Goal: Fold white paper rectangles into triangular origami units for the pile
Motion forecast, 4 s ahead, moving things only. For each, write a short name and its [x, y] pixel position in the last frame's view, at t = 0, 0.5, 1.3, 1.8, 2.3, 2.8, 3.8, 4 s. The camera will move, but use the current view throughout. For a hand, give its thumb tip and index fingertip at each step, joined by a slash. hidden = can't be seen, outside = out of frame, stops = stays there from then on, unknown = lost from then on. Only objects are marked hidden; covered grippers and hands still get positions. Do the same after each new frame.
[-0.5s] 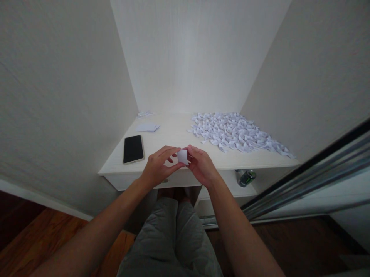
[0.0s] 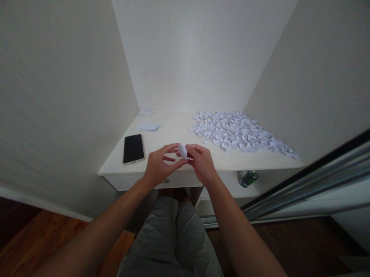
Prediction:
small white paper sheet: [183, 152] [181, 155] [179, 158] stops
left hand: [187, 162]/[180, 144] [176, 153]/[177, 150] [175, 151]/[176, 151] [170, 155]/[180, 156] [172, 155]/[179, 156] [173, 155]/[179, 157] [176, 156]/[181, 159] [172, 166]/[177, 159]
right hand: [185, 145]/[183, 149] [187, 148]/[187, 154] [184, 157]/[179, 156] stops

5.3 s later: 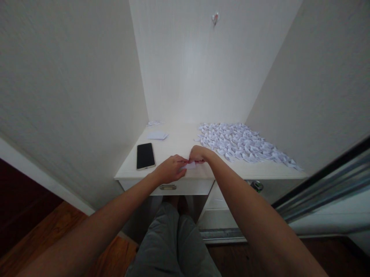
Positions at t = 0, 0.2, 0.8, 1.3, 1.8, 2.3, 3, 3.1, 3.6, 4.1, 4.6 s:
small white paper sheet: [190, 165] [190, 165] [189, 165] [188, 166] [187, 168] [188, 168] [189, 167] [190, 166] [189, 166] [190, 166] [195, 153]
left hand: [186, 170]/[189, 165] [186, 169]/[188, 166] [186, 170]/[188, 165] [185, 169]/[187, 166] [185, 168]/[189, 166] [185, 169]/[187, 167] [187, 170]/[187, 168] [187, 170]/[189, 167] [187, 165]/[188, 162] [188, 168]/[186, 162] [195, 150]/[190, 152]
right hand: [190, 163]/[193, 162] [191, 159]/[191, 155] [193, 162]/[190, 161] [191, 165]/[187, 164] [190, 165]/[184, 165] [189, 165]/[185, 161] [193, 179]/[190, 168] [191, 181]/[190, 168] [189, 186]/[190, 168] [189, 184]/[189, 170] [193, 157]/[200, 148]

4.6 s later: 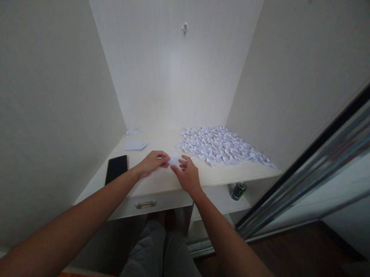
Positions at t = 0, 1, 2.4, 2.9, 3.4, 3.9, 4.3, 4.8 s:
small white paper sheet: [174, 161] [171, 149] [174, 150] [172, 154] [173, 152] [171, 155] [172, 154] [173, 153]
left hand: [173, 159]/[169, 161] [178, 152]/[174, 154] [178, 153]/[175, 152] [176, 150]/[171, 154] [173, 150]/[169, 154] [176, 153]/[172, 155] [173, 151]/[169, 157] [172, 153]/[172, 150]
right hand: [172, 166]/[179, 155] [176, 151]/[172, 146] [174, 151]/[179, 147] [174, 152]/[177, 151] [176, 152]/[177, 151] [176, 154]/[176, 150] [177, 153]/[178, 149] [179, 152]/[180, 147]

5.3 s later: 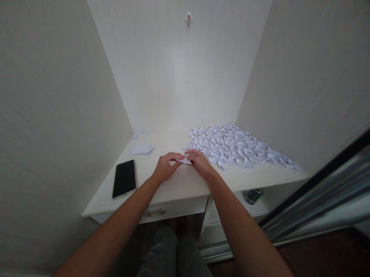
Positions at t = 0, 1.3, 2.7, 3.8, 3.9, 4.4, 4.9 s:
left hand: [182, 161]/[183, 159] [177, 154]/[177, 157] [177, 156]/[178, 156] [176, 158]/[177, 156] [177, 158]/[178, 156] [179, 160]/[176, 158] [178, 161]/[179, 158]
right hand: [187, 157]/[185, 153] [185, 159]/[184, 161] [187, 149]/[187, 154] [184, 156]/[184, 154] stops

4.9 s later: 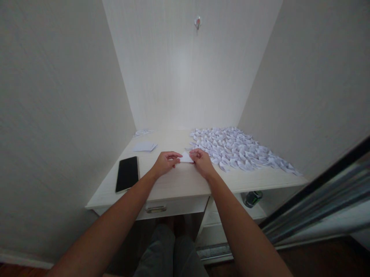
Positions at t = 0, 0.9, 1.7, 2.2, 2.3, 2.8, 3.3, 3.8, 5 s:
left hand: [181, 160]/[182, 157] [182, 156]/[181, 155] [182, 156]/[182, 156] [183, 158]/[179, 152] [183, 159]/[180, 152] [183, 159]/[179, 153] [181, 155]/[177, 152] [177, 152]/[176, 152] [179, 158]/[180, 157]

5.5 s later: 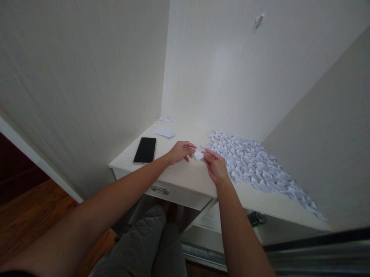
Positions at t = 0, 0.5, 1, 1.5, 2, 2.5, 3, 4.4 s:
left hand: [198, 152]/[196, 149] [197, 154]/[196, 152] [198, 152]/[198, 151] [199, 151]/[197, 153] [201, 150]/[201, 150] [202, 149]/[202, 150] [201, 151]/[204, 151] [199, 154]/[199, 154]

